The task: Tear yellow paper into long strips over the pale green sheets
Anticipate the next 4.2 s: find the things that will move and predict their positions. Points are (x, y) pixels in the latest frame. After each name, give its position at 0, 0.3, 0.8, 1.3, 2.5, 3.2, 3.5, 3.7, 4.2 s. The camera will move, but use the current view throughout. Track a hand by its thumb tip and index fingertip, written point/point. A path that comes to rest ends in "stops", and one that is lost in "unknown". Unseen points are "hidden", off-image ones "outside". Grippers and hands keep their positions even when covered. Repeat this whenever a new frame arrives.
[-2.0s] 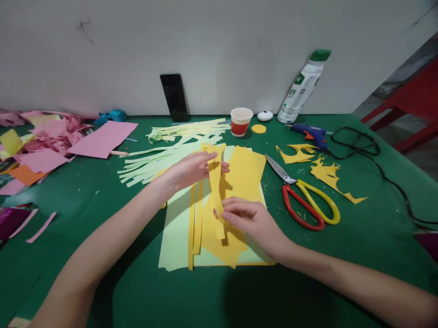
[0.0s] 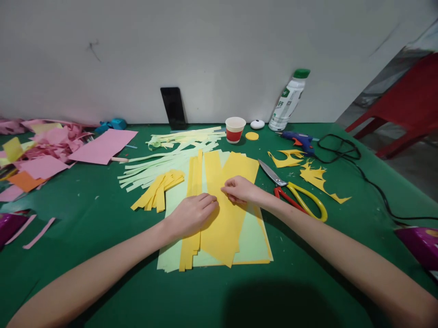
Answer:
wide yellow paper strip: (219, 200) (227, 199) (218, 197) (233, 210) (221, 218) (226, 209) (227, 213) (226, 212) (224, 211)
left hand: (213, 210)/(218, 210) (210, 199)/(213, 202) (228, 165)/(242, 172) (251, 211)/(258, 231) (280, 191)/(266, 200) (266, 178)/(275, 187) (262, 180)/(266, 180) stops
right hand: (219, 190)/(218, 191) (232, 180)/(230, 185) (242, 198)/(247, 204) (297, 139)/(292, 140) (267, 176)/(270, 181) (269, 178)/(274, 183) (265, 183)/(273, 193) (265, 184)/(270, 192) (263, 181)/(266, 191)

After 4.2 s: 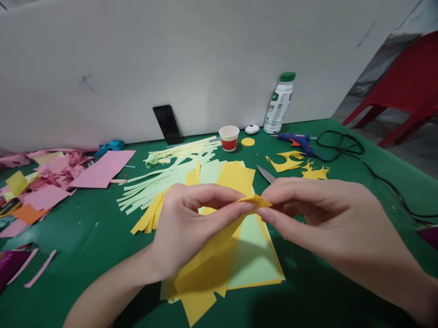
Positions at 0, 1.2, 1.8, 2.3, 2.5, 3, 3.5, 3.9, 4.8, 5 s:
wide yellow paper strip: (214, 246) (200, 251) (200, 252) (204, 246) (197, 253) (199, 265) (201, 272) (192, 265) (183, 264) (186, 270)
left hand: (250, 205)/(253, 206) (251, 202)/(248, 206) (257, 206)/(252, 212) (258, 208)/(253, 229) (259, 217)/(253, 235) (270, 240)/(259, 263) (253, 245)/(246, 266) (235, 240)/(229, 262) (221, 246)/(214, 267) (231, 244)/(219, 265)
right hand: (252, 209)/(256, 221) (264, 201)/(259, 209) (258, 208)/(259, 220) (267, 202)/(282, 209) (254, 215)/(262, 221) (277, 221)/(299, 233) (259, 232)/(291, 241) (256, 217)/(255, 222) (283, 199)/(298, 211) (259, 210)/(258, 212)

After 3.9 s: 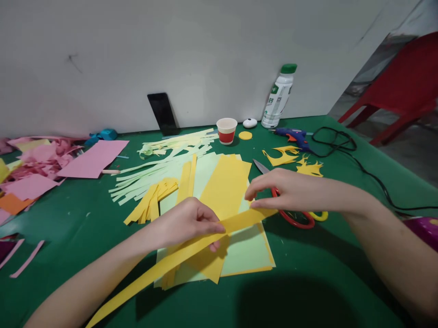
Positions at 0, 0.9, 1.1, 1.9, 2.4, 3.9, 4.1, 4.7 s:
wide yellow paper strip: (186, 251) (177, 251) (180, 256) (182, 263) (182, 247) (221, 225) (227, 231) (230, 223)
left hand: (230, 228)/(223, 249) (216, 234)/(208, 254) (225, 232)/(213, 252) (230, 231)/(217, 257) (219, 228)/(210, 251) (220, 232)/(205, 241) (229, 238)/(206, 245) (230, 228)/(213, 233)
right hand: (252, 205)/(250, 211) (278, 188)/(292, 200) (255, 199)/(253, 201) (239, 229)/(240, 234) (274, 206)/(285, 211) (274, 208)/(282, 214) (244, 230)/(267, 234) (243, 227)/(261, 239)

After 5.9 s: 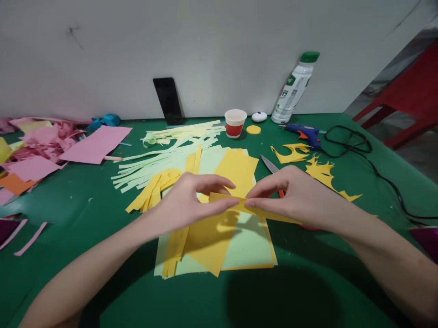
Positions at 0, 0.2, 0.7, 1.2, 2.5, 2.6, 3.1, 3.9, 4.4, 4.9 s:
wide yellow paper strip: (264, 210) (262, 214) (262, 213) (256, 207) (241, 215) (242, 215) (245, 216) (243, 214) (236, 224) (228, 221)
left hand: (234, 198)/(234, 190) (238, 206)/(242, 210) (224, 195)/(228, 200) (235, 202)/(231, 213) (233, 194)/(231, 215) (233, 195)/(233, 216) (234, 195)/(233, 217) (235, 191)/(234, 214) (253, 214)/(252, 242) (252, 218)/(247, 244)
right hand: (246, 201)/(249, 215) (239, 205)/(238, 217) (246, 201)/(242, 217) (237, 199)/(236, 204) (230, 201)/(238, 208) (230, 202)/(239, 207) (230, 200)/(238, 207) (233, 201)/(253, 206) (233, 196)/(244, 200) (240, 199)/(238, 196)

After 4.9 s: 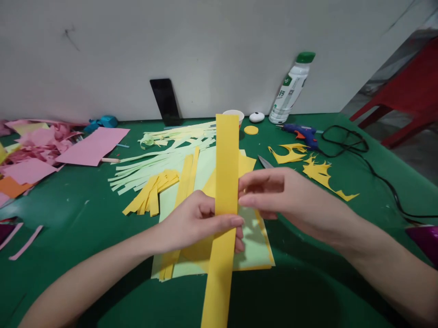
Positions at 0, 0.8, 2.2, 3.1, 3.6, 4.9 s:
wide yellow paper strip: (224, 223) (216, 242) (217, 231) (218, 231) (213, 233) (220, 226)
left hand: (247, 220)/(243, 246) (245, 248)/(215, 266) (241, 235)/(219, 267) (241, 238)/(207, 255) (240, 238)/(210, 262) (240, 229)/(225, 257)
right hand: (235, 201)/(234, 198) (233, 239)/(213, 231) (246, 210)/(229, 205) (251, 202)/(235, 200) (262, 184)/(251, 180) (238, 220)/(235, 227)

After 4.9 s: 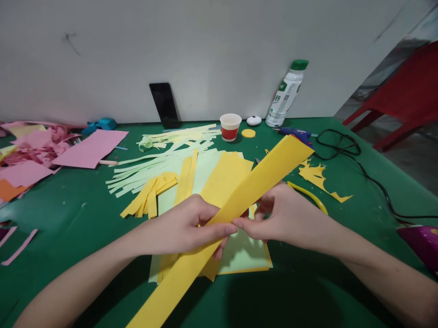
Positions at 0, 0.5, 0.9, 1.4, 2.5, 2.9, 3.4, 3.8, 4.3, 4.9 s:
wide yellow paper strip: (218, 228) (209, 228) (203, 233) (211, 222) (205, 232) (211, 182) (213, 192) (213, 200) (198, 193) (181, 178)
left hand: (237, 230)/(223, 259) (236, 225)/(217, 264) (234, 228)/(216, 266) (234, 221)/(220, 251) (236, 224)/(216, 263) (222, 183)/(237, 192) (221, 182)/(243, 172) (218, 180)/(242, 177) (199, 166)/(222, 165) (179, 149)/(199, 147)
right hand: (235, 222)/(232, 229) (263, 180)/(260, 178) (290, 159)/(295, 164) (236, 210)/(226, 212) (276, 171)/(277, 171) (284, 144)/(285, 148) (220, 197)/(228, 217) (213, 200)/(222, 220) (203, 216)/(214, 238) (194, 230)/(198, 244)

